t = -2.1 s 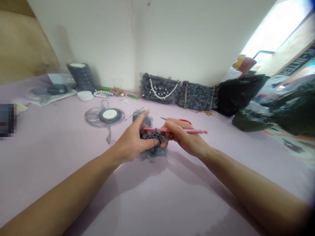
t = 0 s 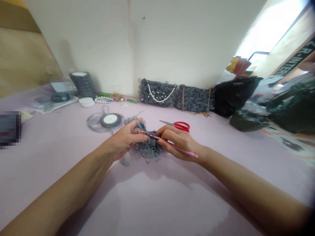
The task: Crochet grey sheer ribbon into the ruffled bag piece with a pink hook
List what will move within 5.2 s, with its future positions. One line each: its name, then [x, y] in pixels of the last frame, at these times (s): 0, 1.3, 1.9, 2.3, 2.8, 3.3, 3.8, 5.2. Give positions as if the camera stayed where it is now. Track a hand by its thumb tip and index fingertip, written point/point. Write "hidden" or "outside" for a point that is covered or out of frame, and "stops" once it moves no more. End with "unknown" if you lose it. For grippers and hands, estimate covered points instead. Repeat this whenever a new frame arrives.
pink crochet hook: [170, 144] [164, 149] [169, 145] [173, 144] [174, 140] [172, 151] [173, 150] [177, 132]
grey ruffled ribbon crochet piece: [148, 143] [149, 146] [145, 147] [143, 149] [145, 150] [146, 156] [143, 156] [154, 142]
left hand: [151, 136]/[144, 119] [156, 136]/[146, 116] [150, 136]/[150, 120] [142, 139]/[151, 128] [144, 140]/[152, 127] [143, 143]/[155, 131] [138, 141]/[154, 130] [149, 127]/[150, 116]
right hand: [160, 142]/[162, 146] [156, 140]/[162, 148] [162, 143]/[164, 147] [163, 141]/[156, 142] [162, 137]/[157, 141] [161, 148]/[163, 152] [162, 147]/[161, 152] [166, 125]/[172, 139]

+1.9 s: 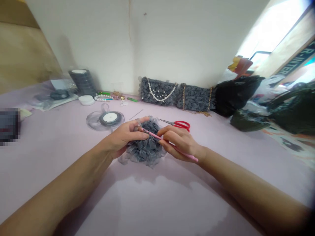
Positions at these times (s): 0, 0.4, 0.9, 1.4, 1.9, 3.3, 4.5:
pink crochet hook: [169, 144] [173, 143] [174, 139] [173, 150] [174, 149] [177, 130] [172, 136]
grey ruffled ribbon crochet piece: [145, 146] [143, 148] [144, 148] [146, 155] [143, 154] [154, 140] [152, 147]
left hand: [150, 135]/[150, 119] [142, 138]/[151, 127] [144, 139]/[152, 126] [143, 142]/[155, 130] [138, 139]/[154, 129] [149, 126]/[150, 114] [156, 134]/[153, 121]
right hand: [162, 142]/[164, 146] [163, 140]/[156, 141] [163, 135]/[157, 139] [161, 146]/[163, 151] [162, 146]/[162, 150] [166, 123]/[172, 138] [162, 130]/[163, 142]

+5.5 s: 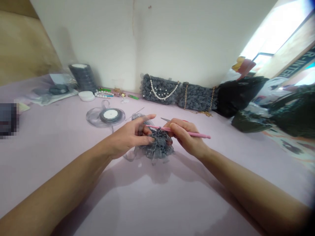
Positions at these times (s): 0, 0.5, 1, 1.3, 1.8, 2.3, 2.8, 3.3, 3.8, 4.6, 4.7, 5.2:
pink crochet hook: [178, 132] [185, 134] [168, 147] [175, 141] [184, 136] [174, 135] [169, 142] [173, 140] [167, 144] [172, 142] [172, 142] [177, 137]
grey ruffled ribbon crochet piece: [156, 143] [150, 139] [151, 140] [155, 145] [145, 142] [153, 143] [154, 143] [157, 150] [154, 144] [148, 144] [147, 144] [146, 146]
left hand: [155, 139]/[155, 116] [151, 136]/[150, 112] [156, 132]/[149, 114] [156, 137]/[158, 122] [147, 134]/[154, 123] [151, 125]/[153, 127] [160, 133]/[155, 120] [161, 133]/[159, 120] [159, 133]/[155, 121] [151, 132]/[153, 122] [150, 132]/[153, 122] [147, 133]/[154, 127]
right hand: [169, 125]/[167, 137] [172, 128]/[164, 138] [157, 138]/[162, 144] [164, 139]/[169, 145] [169, 129]/[160, 135] [163, 128]/[171, 139] [159, 135]/[168, 142] [163, 135]/[168, 141] [158, 136]/[163, 144] [163, 139]/[168, 144] [163, 140]/[167, 144] [166, 133]/[161, 138]

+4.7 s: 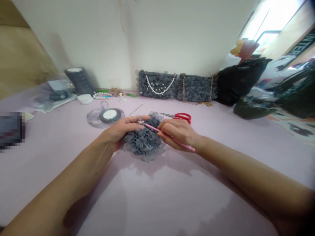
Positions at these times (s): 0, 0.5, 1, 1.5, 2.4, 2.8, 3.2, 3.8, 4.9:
pink crochet hook: [168, 136] [173, 131] [170, 127] [172, 126] [171, 131] [171, 129] [174, 128] [175, 129] [174, 133]
grey ruffled ribbon crochet piece: [145, 140] [143, 142] [156, 138] [153, 135] [153, 141] [152, 138] [150, 137] [150, 137] [145, 132]
left hand: [146, 128]/[150, 119] [144, 130]/[151, 123] [160, 133]/[163, 129] [140, 116]/[144, 115] [158, 129]/[145, 112] [154, 133]/[143, 109] [151, 131]/[143, 108] [150, 133]/[145, 109] [147, 130]/[142, 105]
right hand: [159, 134]/[164, 138] [161, 128]/[158, 133] [156, 122]/[165, 131] [161, 119]/[167, 131] [160, 124]/[165, 134] [163, 121]/[163, 132] [168, 120]/[163, 131] [167, 121]/[160, 131] [164, 127]/[156, 134]

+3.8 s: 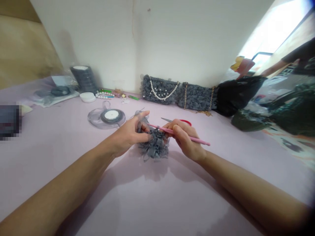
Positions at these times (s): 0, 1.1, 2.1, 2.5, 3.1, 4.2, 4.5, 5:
pink crochet hook: [179, 134] [178, 139] [174, 143] [166, 145] [178, 142] [175, 148] [179, 141] [172, 135]
grey ruffled ribbon crochet piece: [154, 141] [148, 135] [152, 145] [150, 139] [151, 147] [146, 139] [148, 142] [158, 146]
left hand: [154, 137]/[149, 112] [150, 134]/[147, 108] [152, 140]/[150, 117] [156, 134]/[145, 114] [150, 139]/[152, 120] [146, 138]/[149, 123] [145, 138]/[145, 132] [158, 140]/[160, 125]
right hand: [172, 126]/[164, 136] [168, 131]/[160, 138] [164, 140]/[164, 145] [157, 139]/[163, 146] [165, 137]/[159, 142] [163, 140]/[157, 145] [164, 136]/[158, 141] [162, 130]/[169, 139]

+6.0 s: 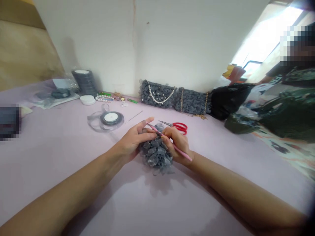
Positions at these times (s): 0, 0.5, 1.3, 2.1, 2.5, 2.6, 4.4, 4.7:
pink crochet hook: [169, 142] [170, 143] [170, 137] [174, 129] [175, 130] [175, 131] hidden [176, 136]
grey ruffled ribbon crochet piece: [157, 150] [147, 154] [149, 156] [154, 141] [154, 141] [155, 140] [152, 142] [150, 139]
left hand: [158, 135]/[154, 119] [154, 136]/[151, 118] [152, 137]/[156, 125] [147, 127]/[149, 125] [146, 123]/[143, 108] [149, 125]/[144, 109] [149, 136]/[142, 112] [148, 134]/[139, 108]
right hand: [161, 138]/[165, 143] [161, 140]/[165, 144] [163, 130]/[164, 140] [165, 122]/[172, 136] stops

